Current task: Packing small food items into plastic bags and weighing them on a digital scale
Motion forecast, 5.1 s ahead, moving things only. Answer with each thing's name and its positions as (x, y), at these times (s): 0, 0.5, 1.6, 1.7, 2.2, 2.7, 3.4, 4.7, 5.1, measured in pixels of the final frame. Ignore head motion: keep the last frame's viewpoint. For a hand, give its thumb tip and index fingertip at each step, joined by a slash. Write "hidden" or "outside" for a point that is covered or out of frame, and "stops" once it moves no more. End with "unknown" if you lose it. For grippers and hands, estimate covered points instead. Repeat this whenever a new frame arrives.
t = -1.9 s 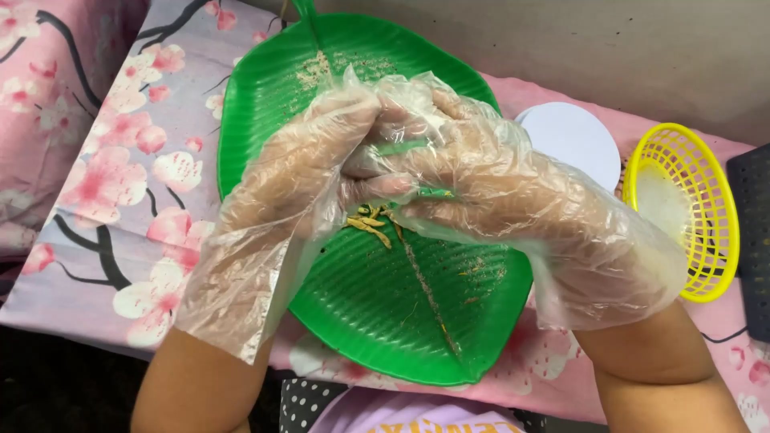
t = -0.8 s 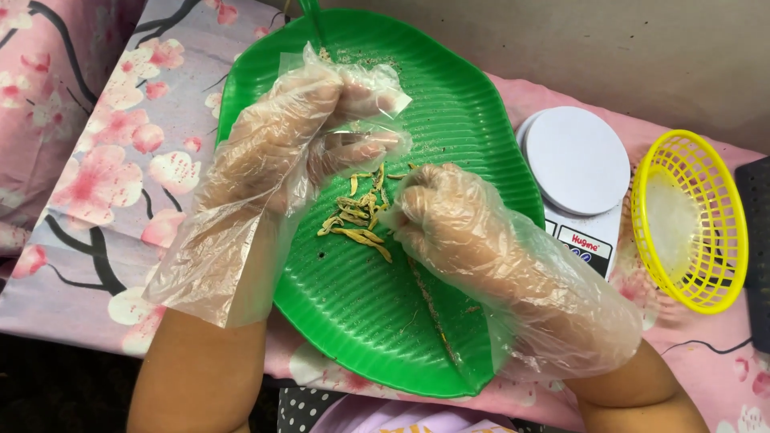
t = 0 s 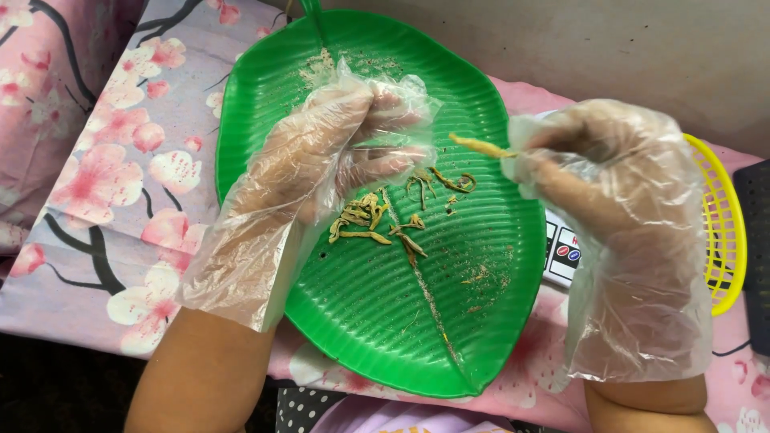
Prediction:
small clear plastic bag: (391, 132) (430, 140) (443, 152) (449, 143) (472, 118) (455, 124) (419, 130) (436, 122) (440, 122)
long yellow dried food strip: (481, 147) (428, 156) (415, 178) (425, 168) (456, 154) (452, 148) hidden hidden hidden
left hand: (368, 93)/(392, 101) (402, 111)/(433, 114) (380, 101)/(449, 111) (398, 108)/(451, 116) (437, 153)/(426, 134) (435, 154)/(423, 133) (428, 143)/(417, 125) (455, 159)/(432, 135) (455, 158)/(433, 143)
right hand: (513, 169)/(528, 163) (476, 163)/(478, 167) (471, 173)/(428, 161) (489, 156)/(451, 146) (492, 175)/(497, 162) (494, 162)/(495, 160) (472, 210)/(437, 163) (498, 153)/(504, 155) (502, 127)/(504, 141)

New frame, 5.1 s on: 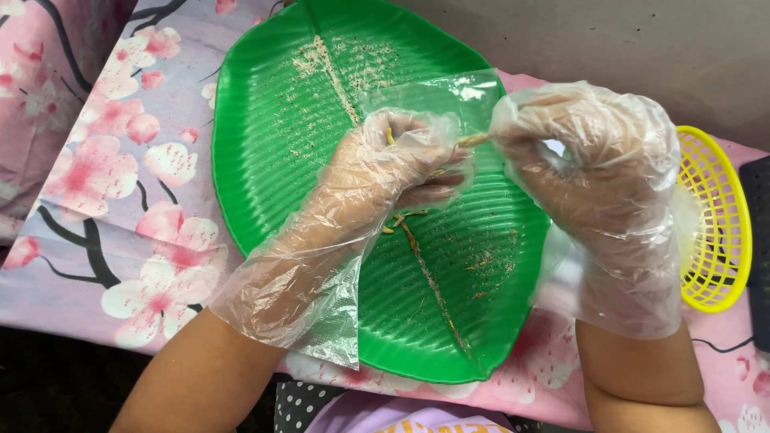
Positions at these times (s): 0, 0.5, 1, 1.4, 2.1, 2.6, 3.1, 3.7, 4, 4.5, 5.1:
small clear plastic bag: (439, 111) (438, 119) (436, 137) (439, 147) (450, 163) (456, 161) (439, 102) (404, 75) (421, 77) (462, 122) (464, 130)
long yellow dried food strip: hidden hidden (413, 169) (415, 179) (450, 192) (462, 203) (426, 157) (401, 122) (409, 127) (446, 166) (456, 172)
pale dried food strip: (473, 141) (454, 150) (437, 158) (422, 169) (433, 163) hidden hidden hidden hidden hidden hidden
thin dried food strip: hidden hidden hidden hidden hidden hidden hidden hidden (445, 198) (511, 132) (459, 128)
left hand: (454, 148)/(432, 133) (444, 158)/(425, 133) (396, 113)/(437, 128) (405, 121)/(441, 125) (420, 133)/(436, 133) (464, 178)/(446, 154) (418, 135)/(406, 106) (377, 96)/(398, 101) (387, 104)/(404, 100) (424, 137)/(430, 139) (439, 160)/(425, 143)
right hand: (502, 116)/(505, 130) (485, 160)/(457, 147) (466, 168)/(441, 139) (472, 193)/(444, 155) (517, 160)/(498, 174) (506, 151)/(496, 157) (497, 128)/(477, 127) (418, 198)/(430, 191) (469, 183)/(473, 185) (538, 128)/(562, 131) (521, 120)/(491, 122)

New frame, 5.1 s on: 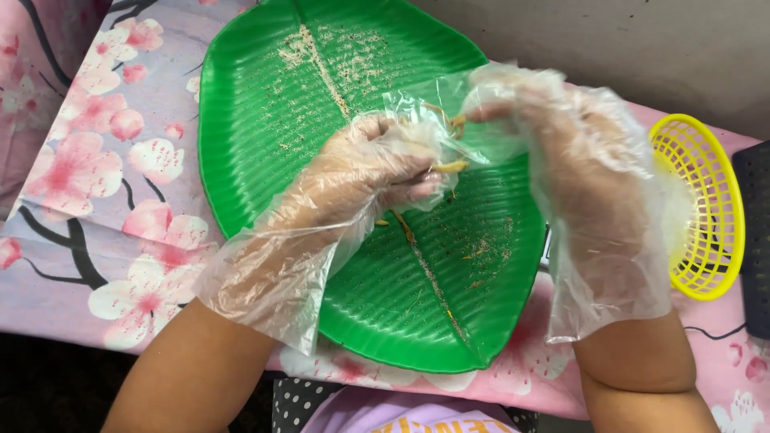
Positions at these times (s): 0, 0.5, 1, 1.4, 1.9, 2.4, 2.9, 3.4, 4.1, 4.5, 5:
small clear plastic bag: (457, 124) (453, 135) (482, 165) (482, 168) (442, 88) (435, 72) (446, 82) (447, 85) (441, 81) (446, 84) (444, 116)
long yellow dried food strip: (450, 167) (468, 178) (490, 193) (489, 196) (431, 147) (421, 126) (433, 149) (436, 151) (435, 143) (443, 154) (441, 171)
thin dried food strip: (452, 121) (434, 132) (471, 157) (468, 159) (408, 111) (390, 85) (409, 108) (413, 112) (410, 104) (419, 116) hidden
left hand: (433, 154)/(418, 138) (449, 193)/(441, 143) (440, 165)/(452, 168) (444, 177)/(429, 156) (402, 137)/(381, 99) (382, 113)/(366, 79) (400, 135)/(389, 102) (403, 139)/(394, 106) (401, 133)/(386, 103) (409, 141)/(396, 111) (414, 156)/(404, 134)
right hand: (515, 113)/(485, 115) (482, 145)/(459, 129) (544, 139)/(524, 158) (551, 139)/(532, 160) (528, 74)/(520, 90) (453, 189)/(444, 175) (473, 176)/(470, 175) (452, 154)/(455, 105) (461, 132)/(459, 127) (459, 153)/(453, 127) (474, 165)/(475, 147)

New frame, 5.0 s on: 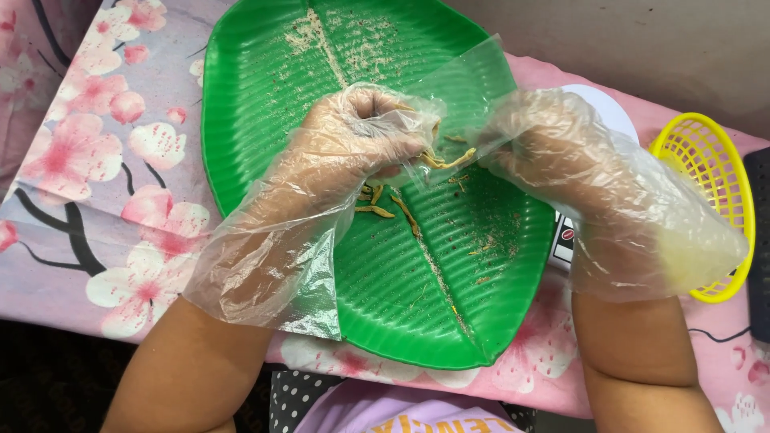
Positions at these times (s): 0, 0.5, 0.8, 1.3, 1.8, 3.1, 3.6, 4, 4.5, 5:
small clear plastic bag: (457, 106) (461, 90) (459, 87) (459, 88) (458, 99) (470, 113) (436, 61) (442, 59) stops
long yellow dried food strip: (451, 162) (450, 153) (449, 152) (450, 154) (446, 157) (469, 171) (441, 113) stops
thin dried food strip: hidden hidden hidden hidden hidden (430, 122) (387, 74) stops
dark curled dried food strip: (473, 185) (473, 185) (473, 185) (473, 185) (473, 185) (473, 185) hidden hidden hidden (497, 172)
left hand: (425, 146)/(415, 124) (422, 138)/(410, 111) (420, 140)/(410, 112) (421, 143)/(410, 115) (418, 145)/(400, 120) (450, 166)/(430, 159) (420, 118)/(404, 105) (425, 125)/(410, 109) (425, 120)/(411, 106) (424, 121)/(404, 109)
right hand: (483, 158)/(485, 140) (490, 169)/(490, 167) (475, 167)/(474, 159) (462, 180)/(451, 158) (495, 149)/(504, 149) (487, 135)/(468, 144) (461, 180)/(466, 175) (448, 166)/(447, 156) (444, 157)/(460, 160) (468, 144)/(469, 144)

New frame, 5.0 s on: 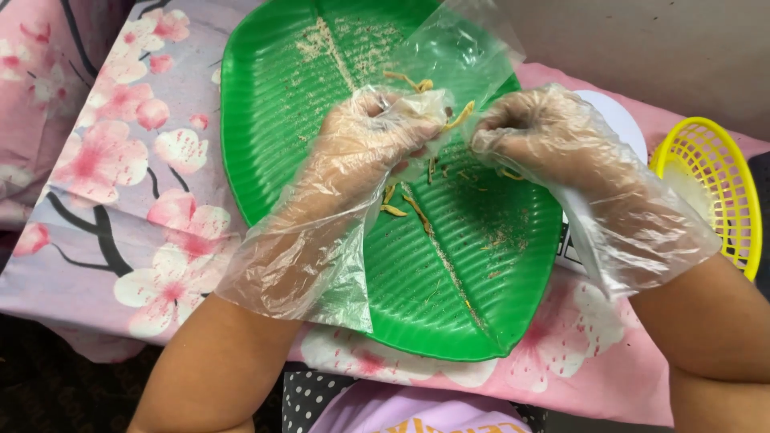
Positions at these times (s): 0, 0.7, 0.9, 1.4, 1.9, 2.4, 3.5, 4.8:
small clear plastic bag: (457, 63) (485, 121) (484, 114) (454, 82) (392, 57) (415, 53) (480, 109) (506, 102)
long yellow dried food strip: (461, 117) (489, 172) (489, 165) (450, 140) (388, 109) (414, 106) (472, 162) (523, 161)
thin dried food strip: (409, 81) (410, 88) (410, 90) (411, 96) (342, 62) (368, 62) (435, 114) hidden
dark curled dried food strip: (510, 174) (576, 98) (543, 101) (501, 105) hidden hidden hidden hidden
bent yellow-brown dried food strip: hidden hidden hidden hidden (427, 150) (424, 149) (590, 73) (487, 123)
left hand: (440, 125)/(420, 114) (465, 177)/(455, 153) (465, 174)/(450, 144) (429, 152)/(421, 120) (363, 123)/(348, 98) (390, 118)/(382, 97) (450, 161)/(430, 148) (468, 158)/(457, 125)
right hand: (481, 147)/(481, 147) (548, 66)/(573, 50) (538, 71)/(564, 57) (516, 135)/(520, 98) (497, 169)/(489, 155) (441, 141)/(460, 149) (582, 81)/(638, 44) (544, 95)/(543, 109)

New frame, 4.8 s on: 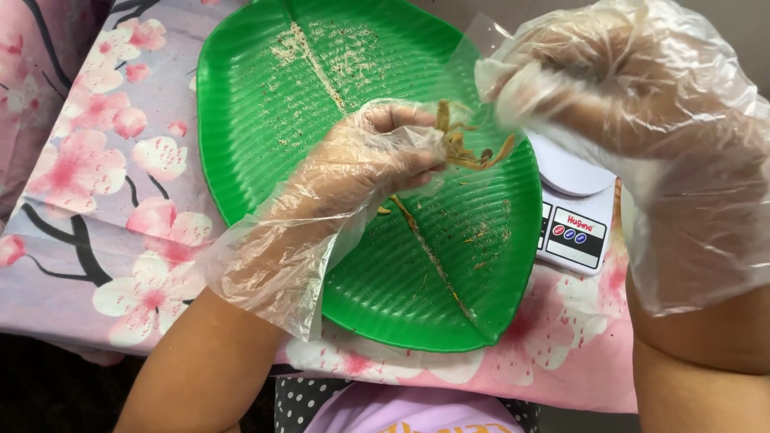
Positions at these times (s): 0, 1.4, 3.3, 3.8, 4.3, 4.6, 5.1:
small clear plastic bag: (479, 102) (589, 148) hidden hidden hidden hidden hidden
left hand: (442, 158)/(431, 126) (448, 182)/(429, 180) (472, 208)/(481, 173) (524, 232)/(536, 194) (480, 138)/(490, 119) (503, 183)/(511, 166) (594, 237)/(649, 172)
right hand: (504, 94)/(507, 108) (653, 124)/(679, 85) unknown

